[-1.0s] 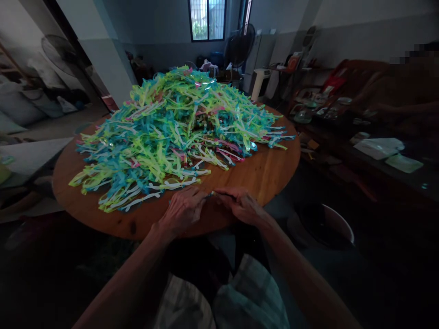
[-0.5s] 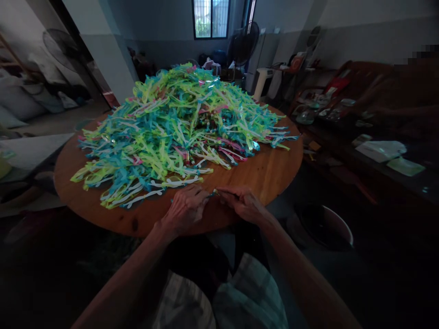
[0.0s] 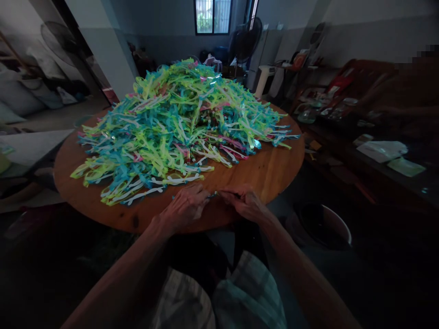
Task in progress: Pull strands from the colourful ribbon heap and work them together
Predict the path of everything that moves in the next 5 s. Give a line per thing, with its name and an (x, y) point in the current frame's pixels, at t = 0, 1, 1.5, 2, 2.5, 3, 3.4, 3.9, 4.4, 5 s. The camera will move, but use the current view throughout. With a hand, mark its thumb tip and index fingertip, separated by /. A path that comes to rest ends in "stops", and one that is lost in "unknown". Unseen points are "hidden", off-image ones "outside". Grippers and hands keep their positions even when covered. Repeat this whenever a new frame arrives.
blue and white ribbon strand: (208, 196) (190, 208) (164, 212) hidden hidden hidden hidden hidden hidden hidden
yellow-green and white ribbon strand: (198, 169) (198, 169) (198, 169) (198, 169) (197, 178) (203, 183) (206, 184) (221, 194) (231, 185) (235, 185)
small shiny sleeve: (216, 193) (192, 203) (178, 209) hidden hidden hidden hidden hidden hidden hidden
small shiny sleeve: hidden hidden hidden hidden (219, 184) (226, 178) (228, 180) (234, 184) (238, 181) (239, 184)
left hand: (205, 198)/(206, 202) (182, 209)/(184, 219) (149, 221)/(157, 221) (134, 216)/(138, 206) (190, 181)/(193, 181) (197, 173)/(199, 171) (195, 199)/(205, 198) (212, 198)/(214, 197) (219, 185)/(222, 190) (225, 187)/(226, 192)

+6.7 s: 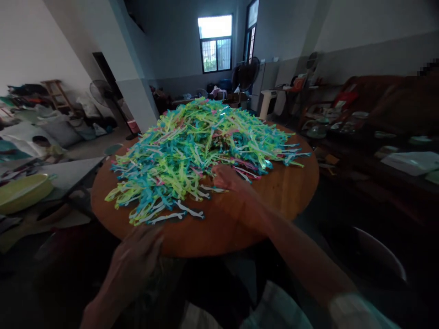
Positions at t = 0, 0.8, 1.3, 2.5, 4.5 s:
yellow-green and white ribbon strand: (214, 189) (227, 195) (232, 204) (247, 204) hidden
small shiny sleeve: hidden (244, 206) (250, 203) (261, 199) hidden
left hand: (159, 238)/(164, 229) (219, 199)/(223, 191) (231, 197)/(232, 193) (237, 205)/(241, 207) unknown

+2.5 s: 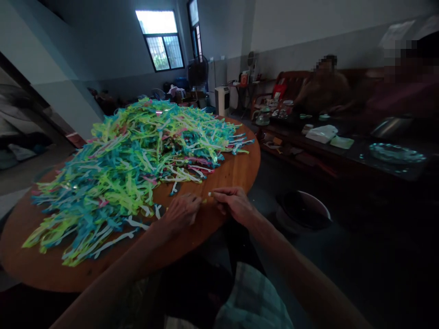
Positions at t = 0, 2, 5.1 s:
right hand: (212, 195)/(211, 195) (172, 198)/(171, 191) unknown

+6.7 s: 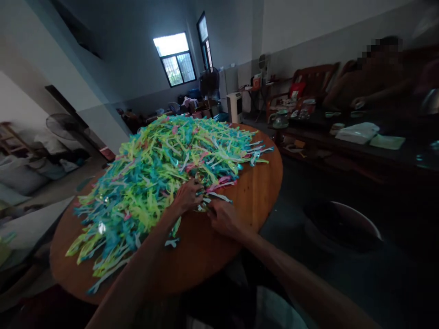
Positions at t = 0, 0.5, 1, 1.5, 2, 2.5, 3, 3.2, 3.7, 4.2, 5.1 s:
yellow-green and white ribbon strand: hidden hidden (265, 180) (265, 180) (266, 184) (256, 198) (255, 192) (261, 210) (270, 207) (272, 211) (238, 223)
small shiny sleeve: hidden hidden hidden hidden (309, 231) (287, 232) (289, 221) (289, 218) (284, 208) (283, 209) (245, 223)
left hand: (201, 194)/(205, 189) (173, 229)/(175, 224) (192, 223)/(191, 226) (217, 214)/(216, 207) (262, 185)/(269, 186) (256, 183)/(255, 180) (263, 211)/(265, 198) (271, 217)/(263, 206) (276, 208)/(267, 209) (278, 214)/(267, 215) (238, 222)/(229, 231)
right hand: (210, 213)/(209, 213) (220, 216)/(216, 212) (223, 236)/(221, 228) (244, 232)/(239, 227) (310, 234)/(303, 232) (292, 237)/(284, 233) (296, 225)/(286, 219) (297, 222)/(286, 219) (290, 209)/(281, 208) (289, 212)/(279, 208) (247, 226)/(241, 233)

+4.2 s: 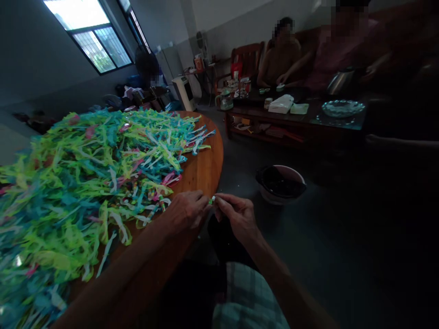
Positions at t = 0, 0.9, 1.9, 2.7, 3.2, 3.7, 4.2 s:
yellow-green and white ribbon strand: (210, 201) (172, 229) hidden hidden hidden hidden hidden
yellow-green and white ribbon strand: (139, 260) (139, 260) (139, 260) (149, 259) (147, 274) (172, 271) (176, 270)
small shiny sleeve: (214, 198) (172, 231) hidden hidden hidden hidden hidden
small shiny blue sleeve: hidden hidden hidden (156, 236) (180, 277) (183, 273) (183, 270)
left hand: (211, 205)/(205, 208) (167, 231)/(162, 243) (99, 310)/(107, 287) (130, 259)/(134, 248) (155, 295)/(157, 274) (167, 281)/(177, 264) (166, 279)/(175, 263)
right hand: (218, 200)/(212, 197) (173, 235)/(172, 242) (159, 227)/(152, 219) (162, 247)/(157, 238) (180, 291)/(176, 275) (185, 286)/(180, 270) (186, 281)/(180, 266)

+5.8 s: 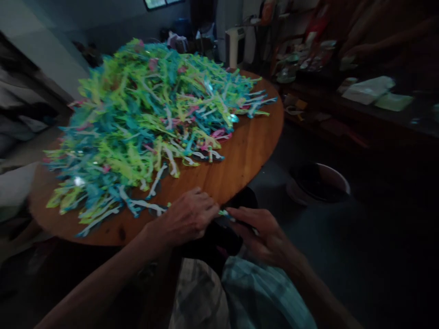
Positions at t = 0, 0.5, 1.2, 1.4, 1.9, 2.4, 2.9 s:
yellow-green and white ribbon strand: (219, 213) (40, 261) hidden hidden hidden hidden hidden
blue and white ribbon strand: (147, 206) (147, 206) (187, 202) (188, 199) (196, 193) (196, 184) (196, 188)
small shiny blue sleeve: (226, 213) (56, 247) hidden hidden hidden hidden hidden
small shiny sleeve: hidden hidden (210, 155) (207, 159) (202, 169) (196, 181) (196, 185)
left hand: (213, 214)/(215, 218) (29, 285)/(38, 269) (174, 201)/(181, 202) (180, 198)/(183, 198) (186, 197)/(191, 198) (185, 193)/(191, 187) (186, 193)/(191, 193)
right hand: (238, 229)/(226, 214) (154, 225)/(154, 212) (206, 173)/(205, 172) (211, 157)/(214, 161) (208, 174)/(206, 175) (201, 189)/(193, 183) (202, 193)/(192, 186)

